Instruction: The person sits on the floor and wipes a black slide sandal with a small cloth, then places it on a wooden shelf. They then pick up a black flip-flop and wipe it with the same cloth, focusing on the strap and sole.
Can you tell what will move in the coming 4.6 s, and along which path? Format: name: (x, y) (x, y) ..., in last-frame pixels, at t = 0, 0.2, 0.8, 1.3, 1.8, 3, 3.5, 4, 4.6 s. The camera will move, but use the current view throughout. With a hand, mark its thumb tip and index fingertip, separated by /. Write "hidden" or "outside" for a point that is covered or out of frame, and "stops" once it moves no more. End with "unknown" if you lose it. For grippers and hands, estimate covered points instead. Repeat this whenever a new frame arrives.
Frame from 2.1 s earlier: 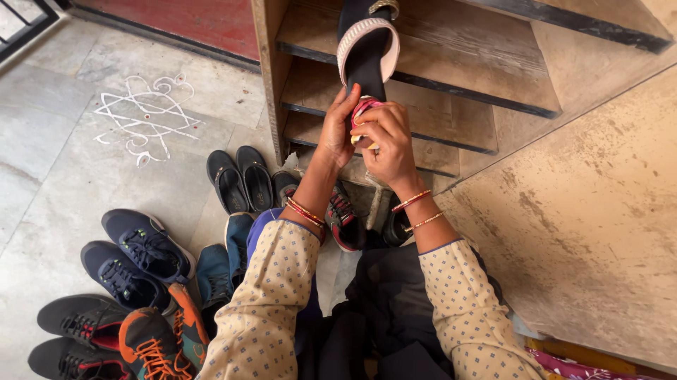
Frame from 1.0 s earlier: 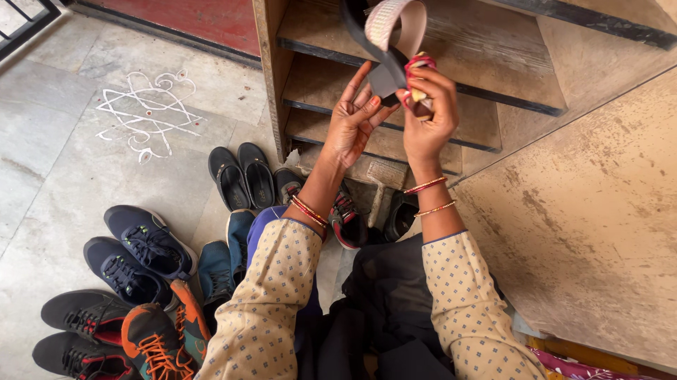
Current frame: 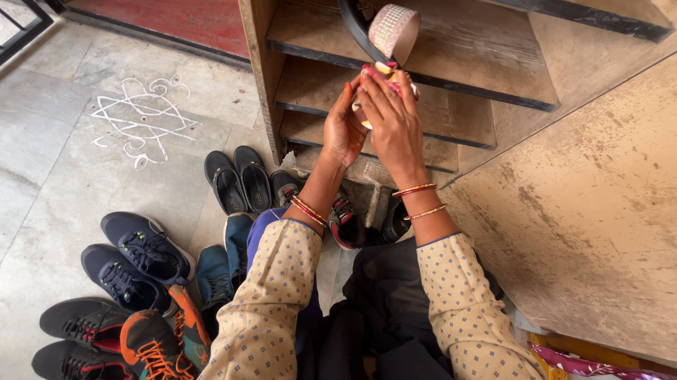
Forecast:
black sandal with pink beaded strap: (376, 40) (373, 42) (361, 40) (349, 38) (350, 39) (335, 46) (339, 45) (357, 52) (362, 53)
small red and yellow cloth: (383, 82) (370, 90) (360, 107) (361, 115) (354, 120) (355, 83) (342, 106) (347, 107) (358, 102)
left hand: (346, 85)/(369, 72) (344, 80)/(367, 69) (338, 81)/(358, 68) (338, 81)/(348, 68) (334, 79)/(348, 68) (317, 86)/(316, 74) (301, 84)/(313, 78) (306, 83)/(323, 85) (305, 81)/(328, 89)
right hand: (374, 103)/(358, 87) (363, 112)/(358, 102) (348, 126)/(346, 114) (354, 115)/(351, 109) (347, 120)/(343, 116) (358, 72)/(361, 63) (344, 87)/(347, 77) (355, 89)/(361, 81) (370, 77)/(377, 72)

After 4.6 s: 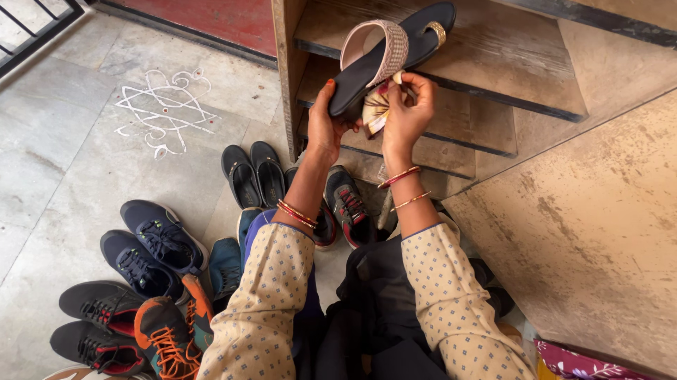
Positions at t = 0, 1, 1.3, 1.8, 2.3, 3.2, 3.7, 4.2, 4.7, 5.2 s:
black sandal with pink beaded strap: (387, 57) (389, 72) (391, 76) (395, 83) (389, 97) (395, 89) stops
small red and yellow cloth: (380, 106) (442, 91) (453, 84) (466, 76) (412, 68) (426, 83) (446, 106) (454, 103) (402, 122) (420, 85)
left hand: (328, 82)/(351, 91) (341, 83)/(350, 89) (346, 92)/(347, 85) (360, 113)/(354, 79) (370, 116)/(365, 84) (367, 105)/(360, 83) (365, 103)/(357, 85) stops
right hand: (393, 82)/(402, 77) (457, 67)/(468, 59) (468, 60)/(482, 45) (473, 63)/(478, 41) (414, 75)/(403, 60) (423, 97)/(415, 87) (458, 91)/(455, 81) (465, 80)/(470, 69) (412, 93)/(406, 83) (431, 72)/(424, 58)

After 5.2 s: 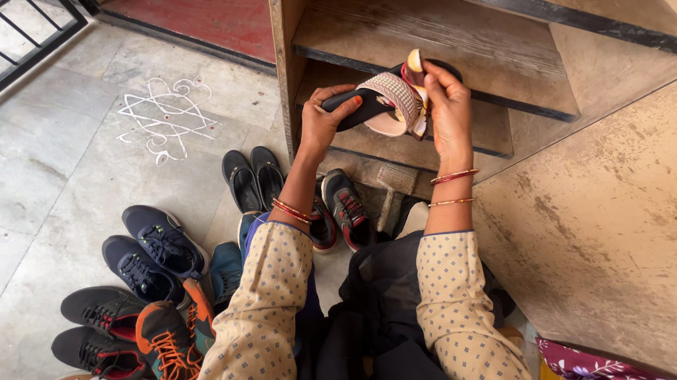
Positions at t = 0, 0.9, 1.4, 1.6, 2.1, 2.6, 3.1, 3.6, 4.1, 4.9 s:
black sandal with pink beaded strap: (389, 95) (394, 61) (393, 60) (394, 59) (393, 59) (396, 54) (392, 58) (393, 60) (395, 61) (402, 56)
small red and yellow cloth: (416, 87) (412, 78) (405, 102) (412, 100) (421, 68) (407, 62) (395, 69) (384, 136) (448, 80) (403, 73)
left hand: (360, 102)/(353, 89) (359, 97)/(373, 93) (361, 102)/(374, 88) (361, 102)/(375, 87) (366, 102)/(376, 84) (371, 104)/(376, 83) (351, 100)/(380, 83) (349, 94)/(386, 82) (394, 115)/(376, 84) (403, 115)/(373, 82)
right hand: (427, 74)/(420, 60) (413, 87)/(416, 78) (408, 110)/(409, 105) (396, 109)/(410, 101) (415, 82)/(426, 70) (371, 101)/(386, 64) (385, 96)/(371, 78) (391, 141)/(381, 135) (448, 95)/(441, 80) (384, 103)/(381, 96)

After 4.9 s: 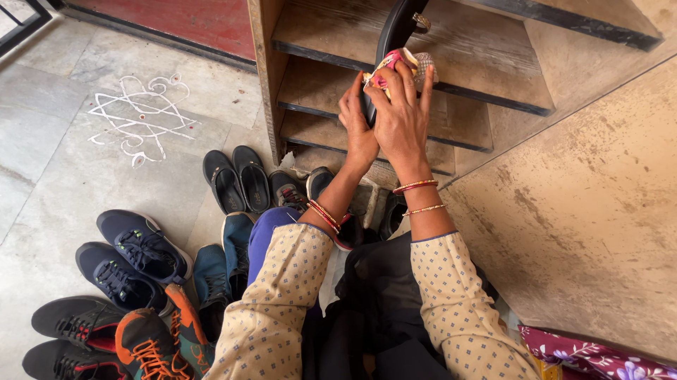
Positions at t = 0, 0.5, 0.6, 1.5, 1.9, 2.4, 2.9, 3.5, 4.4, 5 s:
black sandal with pink beaded strap: (389, 51) (391, 57) (390, 57) (374, 49) (357, 37) (356, 40) (349, 43) (359, 44) (362, 122) outside
small red and yellow cloth: (391, 68) (417, 61) (424, 61) (402, 67) (382, 81) (411, 47) (406, 50) (426, 66) stops
left hand: (391, 110)/(361, 77) (387, 110)/(366, 75) (386, 109)/(367, 76) (364, 95)/(356, 77) (350, 84)/(343, 66) (344, 86)/(343, 68) (341, 85)/(339, 69) (355, 93)/(331, 66) (362, 185)/(338, 151) (421, 140)/(365, 36)
right hand: (373, 98)/(370, 90) (411, 85)/(396, 73) (421, 80)/(406, 66) (399, 77)/(405, 55) (386, 84)/(378, 67) (411, 72)/(404, 48) (407, 73)/(409, 48) (378, 92)/(377, 70) (369, 194)/(378, 151) (425, 158)/(459, 39)

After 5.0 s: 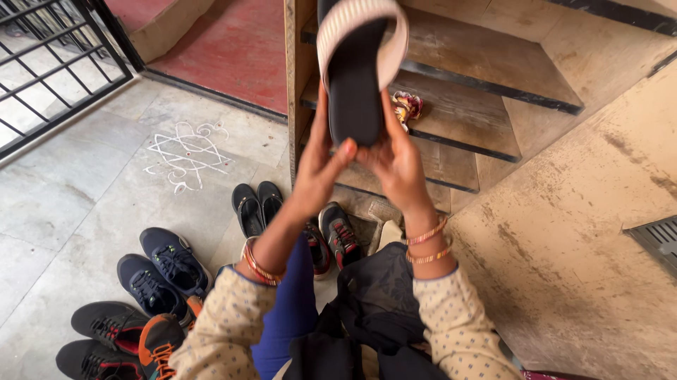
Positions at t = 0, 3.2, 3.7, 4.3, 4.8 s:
left hand: (354, 143)/(324, 85) outside outside (325, 62)/(327, 55) (186, 181)/(172, 154)

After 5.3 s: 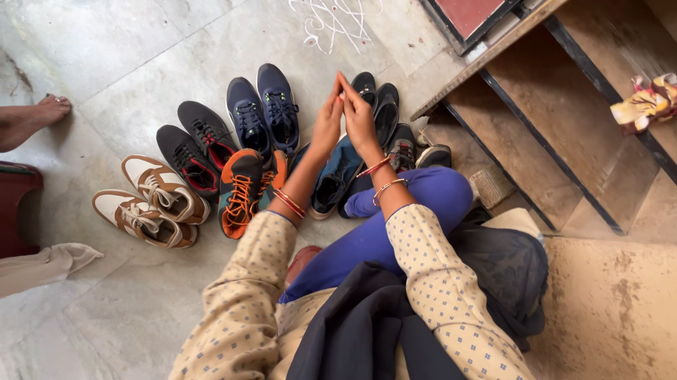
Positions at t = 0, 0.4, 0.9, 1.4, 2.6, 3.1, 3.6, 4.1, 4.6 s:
black flip-flop with studded strap: (363, 91) (363, 91) (363, 91) (365, 95) (361, 77) (358, 47) (512, 54) (609, 97) (615, 98)
left hand: (342, 97)/(338, 77) (350, 109)/(351, 97) (368, 111)/(369, 105) (377, 104)/(374, 100) (359, 83)/(353, 78) (369, 68)/(362, 53) (516, 105)/(513, 72) (612, 120)/(617, 100) (633, 108)/(633, 96)
right hand: (342, 93)/(341, 72) (351, 104)/(351, 90) (369, 102)/(368, 89) (367, 101)/(367, 90) (372, 69)/(355, 74) (368, 54)/(358, 52) (504, 94)/(513, 70) (614, 117)/(632, 95) (623, 113)/(648, 89)

